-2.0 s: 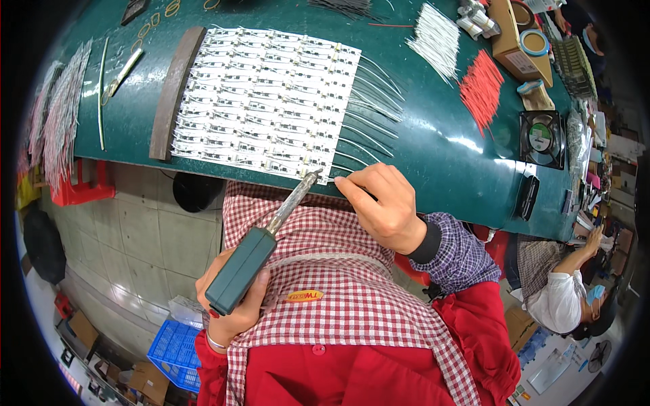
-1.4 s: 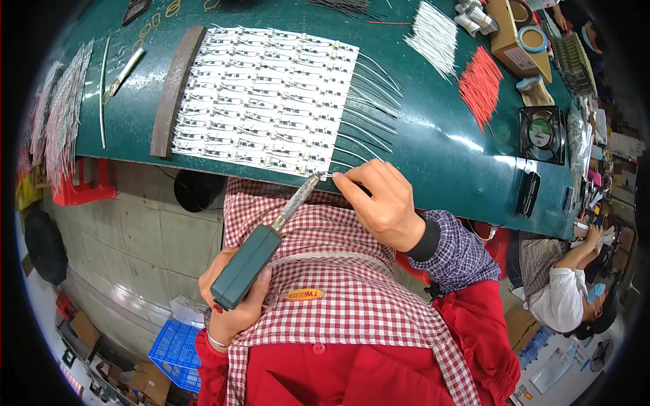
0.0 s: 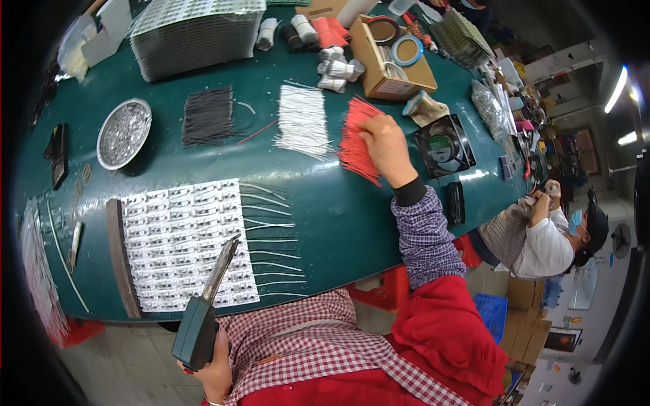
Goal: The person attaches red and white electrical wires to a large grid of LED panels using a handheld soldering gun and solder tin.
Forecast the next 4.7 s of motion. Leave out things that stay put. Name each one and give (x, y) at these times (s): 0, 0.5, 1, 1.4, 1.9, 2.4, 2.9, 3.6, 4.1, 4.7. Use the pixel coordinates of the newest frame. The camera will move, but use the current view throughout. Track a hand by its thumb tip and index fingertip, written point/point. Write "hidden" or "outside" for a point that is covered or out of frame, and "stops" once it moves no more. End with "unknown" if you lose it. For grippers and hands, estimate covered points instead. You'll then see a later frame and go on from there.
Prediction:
green soldering gun: (198, 325) (194, 322) (187, 320) (186, 319) (169, 309) (191, 284) (201, 273) (197, 281) (202, 289) (207, 287)
bunch of red wires: hidden (360, 129) (373, 120) (342, 136) (297, 163) (250, 194) (249, 194) (248, 194) (248, 204) (249, 203)
left hand: (218, 332)/(206, 325) (210, 326)/(199, 315) (208, 323)/(195, 311) (202, 324)/(187, 309) (199, 320)/(174, 291) (215, 294)/(205, 286) (218, 284)/(209, 277) (216, 289)/(203, 279) (219, 299)/(208, 287) (222, 298)/(213, 288)
right hand: (362, 135)/(362, 128) (361, 134)/(363, 129) (379, 130)/(373, 123) (327, 180)/(329, 176) (309, 179)/(299, 172) (266, 199)/(252, 191) (268, 201)/(253, 189) (268, 201)/(253, 188) (268, 214)/(253, 197) (269, 212)/(254, 197)

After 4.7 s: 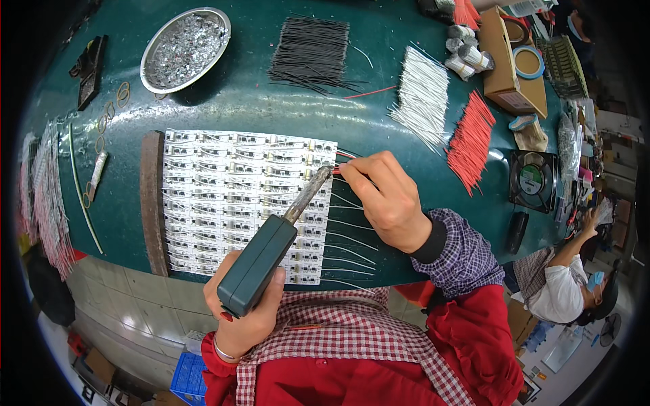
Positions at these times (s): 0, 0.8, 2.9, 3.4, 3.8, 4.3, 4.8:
green soldering gun: (262, 259) (240, 270) (260, 270) (252, 278) (242, 284) (255, 282) (248, 288)
bunch of red wires: (338, 171) (395, 190) (340, 182) (343, 184) (370, 207) (338, 194) (338, 194)
left hand: (278, 275)/(270, 262) (265, 282)/(251, 268) (276, 285)/(268, 270) (272, 288)/(260, 273) (265, 294)/(252, 281) (273, 295)/(263, 281) (270, 298)/(258, 285)
right hand: (357, 187)/(348, 167) (409, 206)/(401, 183) (358, 201)/(351, 182) (366, 201)/(357, 185) (390, 219)/(381, 205) (358, 209)/(350, 193) (356, 212)/(349, 194)

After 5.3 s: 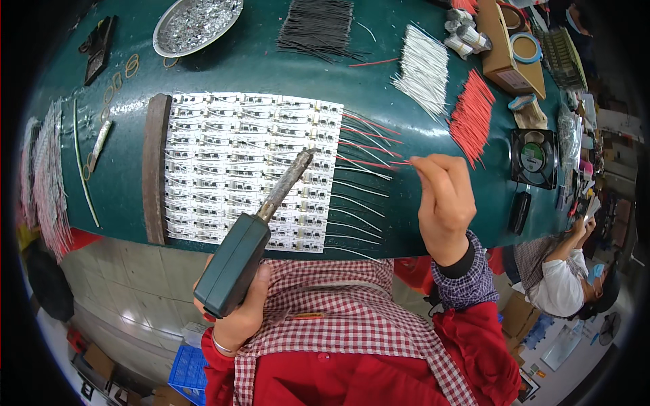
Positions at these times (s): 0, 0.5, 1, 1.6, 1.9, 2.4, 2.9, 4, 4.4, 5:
green soldering gun: (237, 259) (248, 264) (258, 260) (245, 273) (251, 273) (256, 272) (247, 280) (220, 271) (231, 284) (258, 284)
bunch of red wires: (407, 162) (334, 177) (335, 174) (335, 182) (334, 188) (333, 185) (332, 186) (333, 185) (336, 199) (334, 197)
left hand: (262, 271)/(247, 253) (268, 274)/(257, 258) (274, 273)/(266, 259) (268, 281)/(256, 266) (271, 284)/(259, 269) (275, 284)/(264, 270) (269, 288)/(257, 275) (260, 295)/(240, 257) (262, 306)/(244, 273) (282, 298)/(273, 289)
right hand: (417, 181)/(411, 160) (357, 187)/(348, 172) (355, 189)/(347, 172) (354, 195)/(348, 177) (356, 200)/(346, 184) (352, 202)/(345, 184) (351, 202)/(345, 183) (351, 201)/(344, 183) (357, 213)/(346, 197) (357, 211)/(343, 198)

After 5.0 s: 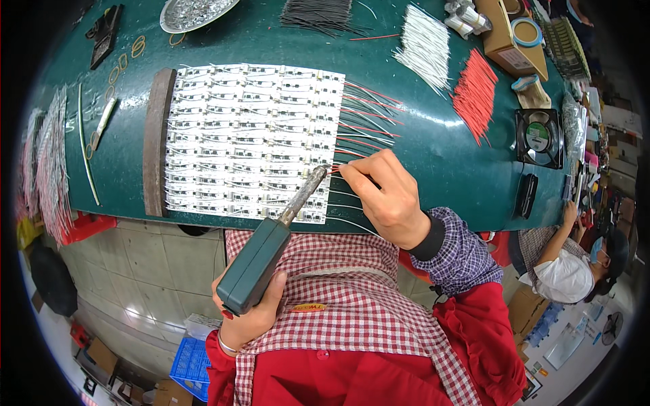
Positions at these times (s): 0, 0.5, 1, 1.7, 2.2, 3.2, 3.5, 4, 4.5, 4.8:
green soldering gun: (257, 261) (245, 268) (253, 273) (248, 279) (242, 284) (258, 282) (256, 283) (116, 387) (162, 340) (197, 305)
bunch of red wires: (336, 168) (336, 170) (335, 181) (334, 180) (380, 189) (346, 192) (345, 191) (357, 193) (371, 197) (333, 202)
left hand: (282, 277)/(273, 267) (275, 285)/(262, 259) (275, 289)/(265, 274) (273, 293)/(263, 274) (269, 296)/(258, 277) (279, 295)/(271, 281) (278, 296)/(270, 284) (134, 353)/(111, 344) (129, 380)/(103, 359) (233, 320)/(204, 291)
right hand: (360, 184)/(346, 169) (360, 185)/(346, 166) (354, 193)/(345, 180) (353, 192)/(344, 179) (396, 197)/(392, 189) (361, 199)/(360, 192) (360, 199)/(358, 192) (373, 200)/(369, 193) (386, 200)/(383, 195) (342, 206)/(344, 203)

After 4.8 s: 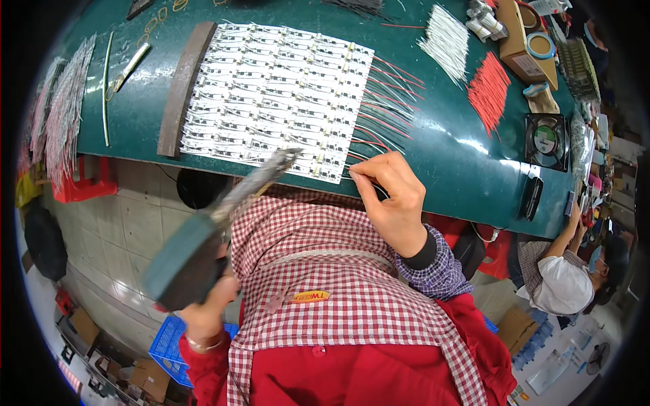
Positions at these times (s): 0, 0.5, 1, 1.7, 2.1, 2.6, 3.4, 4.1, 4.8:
green soldering gun: (191, 257) (259, 249) (250, 255) (240, 235) (240, 237) (238, 245) (244, 261) (259, 260) (141, 201)
left hand: (225, 279)/(201, 243) (277, 270)/(269, 253) (272, 271)/(263, 251) (256, 255)/(244, 229) (259, 253)/(247, 229) (265, 261)/(256, 236) (269, 278)/(260, 253) (280, 274)/(270, 260) (168, 218)/(166, 192)
right hand: (357, 174)/(360, 170) (355, 174)/(357, 171) (356, 174)/(356, 171) (479, 109)/(484, 108) (480, 103)/(485, 104) (485, 101)/(488, 98) (363, 186)/(365, 183) stops

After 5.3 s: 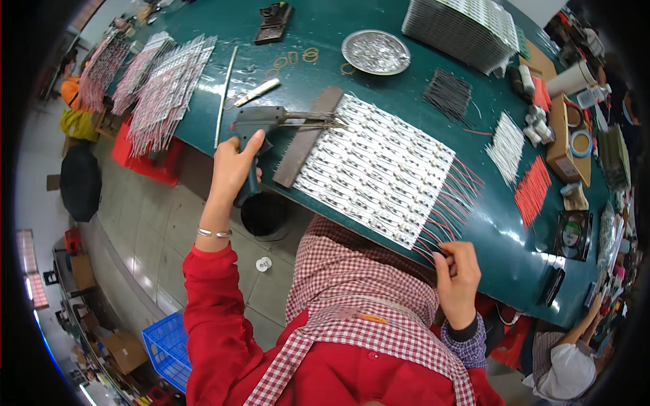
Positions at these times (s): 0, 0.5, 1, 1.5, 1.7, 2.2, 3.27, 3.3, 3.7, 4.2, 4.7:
long thin white strip: (224, 95) (218, 89) (328, 248) (343, 260) (344, 259) (344, 260) (354, 255) (355, 253) (363, 242) (375, 217) (399, 185)
left hand: (259, 133)/(248, 148) (201, 129)/(195, 133) (286, 304)/(296, 309) (295, 314)/(298, 319) (297, 311)/(300, 317) (299, 313)/(302, 321) (312, 305)/(315, 309) (313, 304)/(316, 310) (323, 290)/(330, 306) (341, 257)/(348, 273) (365, 239)/(368, 250)
right hand: (437, 256)/(443, 249) (441, 237)/(444, 230) (393, 225)/(397, 222) (386, 220)/(391, 220) (387, 221)/(392, 221) (385, 227)/(389, 223) (399, 222)/(402, 218) (399, 222)/(403, 219) (399, 225)/(402, 224) (422, 248)/(426, 244) (426, 127)/(424, 126)

